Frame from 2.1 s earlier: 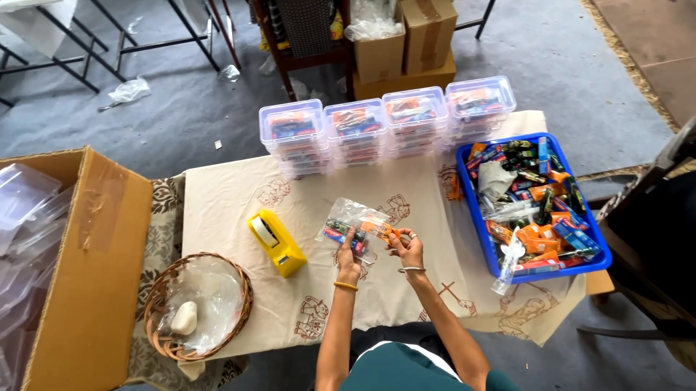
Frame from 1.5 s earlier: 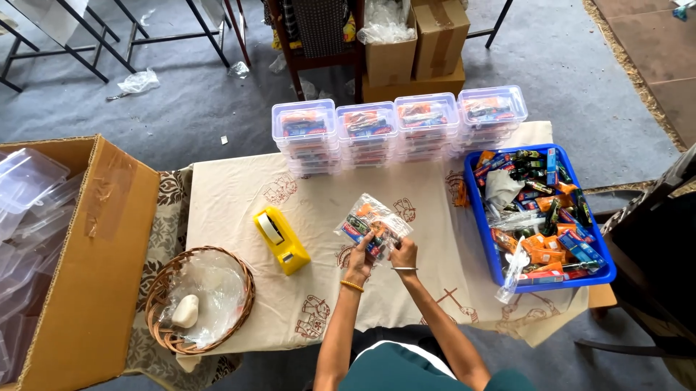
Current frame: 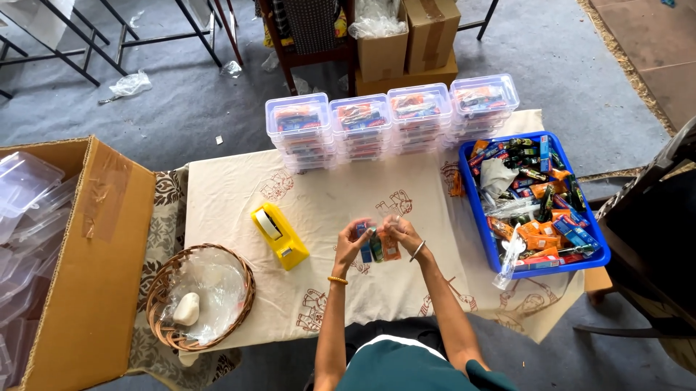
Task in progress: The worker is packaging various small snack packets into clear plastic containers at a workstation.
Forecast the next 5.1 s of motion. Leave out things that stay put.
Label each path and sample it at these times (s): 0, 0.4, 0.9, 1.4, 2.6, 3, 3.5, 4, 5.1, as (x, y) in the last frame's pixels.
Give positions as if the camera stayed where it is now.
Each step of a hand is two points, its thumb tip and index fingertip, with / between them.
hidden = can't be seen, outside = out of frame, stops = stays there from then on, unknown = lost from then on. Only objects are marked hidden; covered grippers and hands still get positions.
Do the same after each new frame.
orange sachet: (389, 245) (383, 252) (382, 251) (385, 253) (396, 250) (401, 248) (409, 244) (406, 239) (376, 221)
clear plastic bag of small packets: (376, 242) (372, 247) (371, 247) (375, 249) (386, 248) (390, 245) (398, 242) (395, 237) (370, 229)
left hand: (371, 230)/(370, 219) (365, 232)/(364, 222) (358, 232)/(358, 223) (359, 233)/(359, 229) (376, 239)/(373, 234) (382, 237)/(377, 229) (386, 233)/(380, 222) (382, 230)/(377, 220) (381, 255)/(385, 245)
right hand: (387, 224)/(386, 227) (381, 230)/(374, 225) (383, 230)/(374, 224) (390, 235)/(382, 228) (403, 228)/(407, 232) (415, 220)/(415, 223) (408, 220)/(407, 214) (415, 211)/(410, 209) (387, 228)/(380, 226)

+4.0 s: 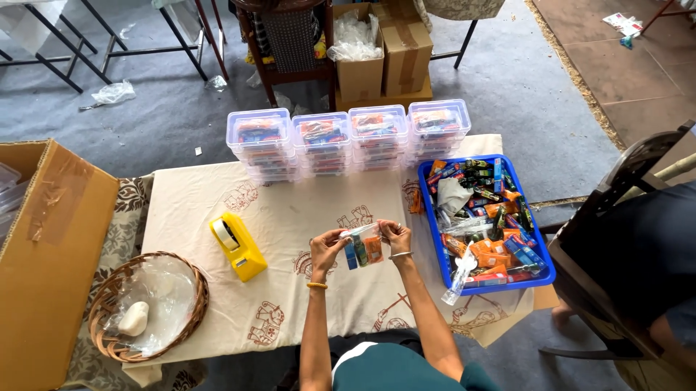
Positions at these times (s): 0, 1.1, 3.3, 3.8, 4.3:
orange sachet: (373, 249) (345, 231) hidden hidden hidden
clear plastic bag of small packets: (362, 247) (339, 239) hidden hidden (338, 254)
left hand: (349, 239)/(345, 229) (348, 264)/(352, 254) outside (20, 253)/outside unknown
right hand: (382, 222)/(378, 220) (357, 238)/(350, 236) unknown

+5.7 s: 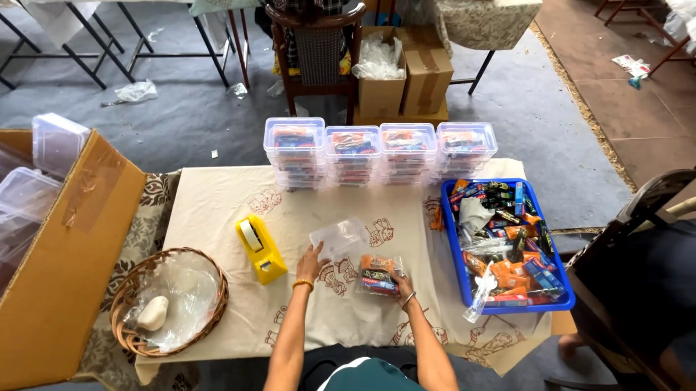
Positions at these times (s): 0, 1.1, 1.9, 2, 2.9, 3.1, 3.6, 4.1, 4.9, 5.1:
clear plastic bag of small packets: (380, 275) (359, 265) (364, 278) (365, 278) (360, 259) (362, 260) (357, 262) (355, 261) (359, 262) (360, 265)
clear hinged plastic container: (339, 240) (350, 246) (351, 229) (352, 227) (358, 247) stops
left hand: (330, 260)/(323, 237) (330, 249)/(329, 246) (338, 241)/(330, 221) (342, 247)/(342, 235) (344, 272)/(337, 249) (348, 271)/(333, 243) (338, 265)/(328, 243) (351, 267)/(360, 254) (354, 275)/(356, 248) (353, 268)/(357, 248)
right hand: (391, 270)/(388, 269) (368, 267)/(366, 260) (372, 274)/(374, 267) (372, 275)/(374, 268) (371, 249)/(370, 252) (371, 252)/(373, 256) (369, 257)/(368, 259) (363, 263)/(379, 263) (372, 278)/(368, 251) (374, 281)/(364, 255)

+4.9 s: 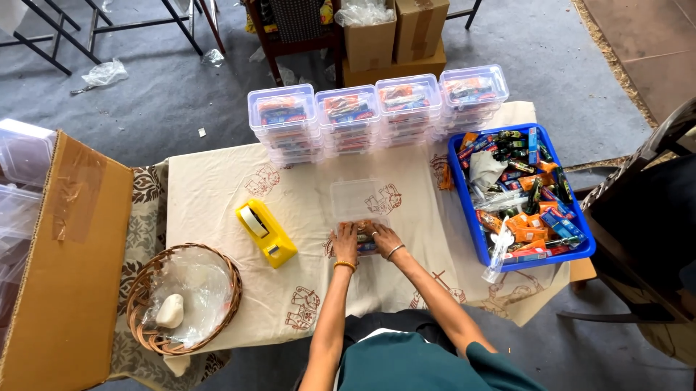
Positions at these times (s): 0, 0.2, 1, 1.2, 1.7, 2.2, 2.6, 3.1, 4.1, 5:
clear plastic bag of small packets: (360, 236) (361, 238) (364, 235) (364, 235) (366, 233) (367, 236) (370, 228) (372, 222) (366, 209) (367, 204)
clear hinged plastic container: (357, 226) (358, 226) (359, 222) (361, 221) (363, 221) (367, 224) (368, 222) (373, 222) (366, 209) (368, 206)
left hand: (356, 249)/(355, 222) (355, 242)/(356, 222) (359, 241)/(362, 219) (355, 244)/(364, 217) (354, 247)/(364, 217) (362, 241)/(360, 218) (362, 237)/(362, 217) (366, 243)/(364, 223) (351, 221)/(347, 199) (358, 210)/(350, 190)
right hand: (376, 249)/(368, 224) (378, 253)/(364, 228) (365, 232)/(364, 221) (368, 227)/(367, 220) (367, 221)/(369, 217) (378, 203)/(398, 193) (380, 201)/(390, 184) (385, 250)/(385, 214) (377, 215)/(383, 193) (380, 201)/(383, 188)

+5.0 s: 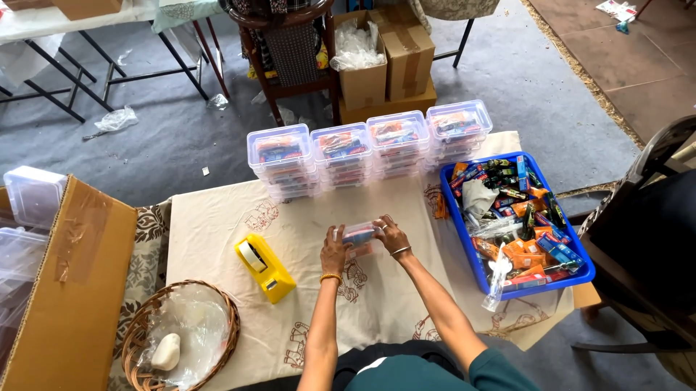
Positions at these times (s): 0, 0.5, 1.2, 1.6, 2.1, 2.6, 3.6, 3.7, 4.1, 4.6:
clear plastic bag of small packets: (360, 237) (362, 237) (378, 267) (373, 268) (489, 193) (509, 134) hidden hidden hidden hidden
clear hinged plastic container: (361, 239) (363, 239) (380, 266) (375, 266) (491, 192) (510, 132) (486, 146) (486, 146) (486, 146) (492, 149)
left hand: (352, 243)/(343, 224) (352, 242)/(344, 225) (379, 292)/(370, 274) (374, 272)/(358, 267) (411, 246)/(373, 233) (423, 268)/(384, 236) (420, 270)/(380, 240) stops
right hand: (373, 234)/(375, 221) (373, 236)/(375, 222) (395, 291)/(404, 274) (388, 265)/(400, 260) (517, 194)/(528, 190) (530, 130)/(541, 127) (474, 164)/(482, 159) (474, 165)/(482, 160) (478, 176)/(486, 171) (476, 171)/(479, 156)

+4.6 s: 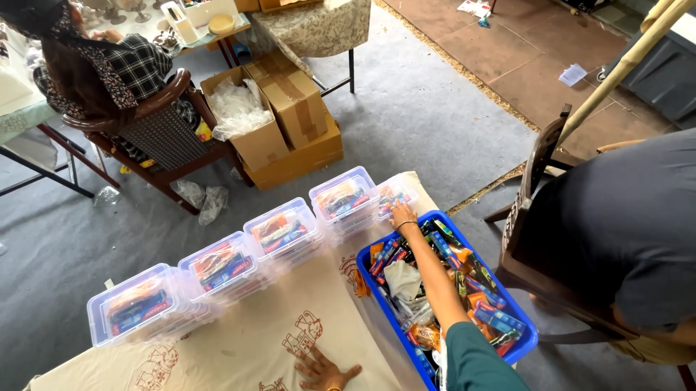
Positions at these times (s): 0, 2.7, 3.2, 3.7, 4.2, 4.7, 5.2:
stack of filled clear containers: (346, 203) (361, 210) (369, 220) (359, 223) (352, 223) (350, 239) (350, 239)
left hand: (362, 366)/(306, 346) (368, 363)/(315, 346) (346, 314)/(320, 309) (333, 247)/(325, 241) (344, 253)/(328, 241) (341, 282)/(324, 271) (324, 375)/(276, 365)
right hand: (389, 222)/(387, 205) (321, 179)/(328, 192) (381, 157)/(383, 167) (389, 191)/(370, 197) (392, 195)/(380, 189) (386, 216)/(393, 204) (306, 266)/(305, 260)

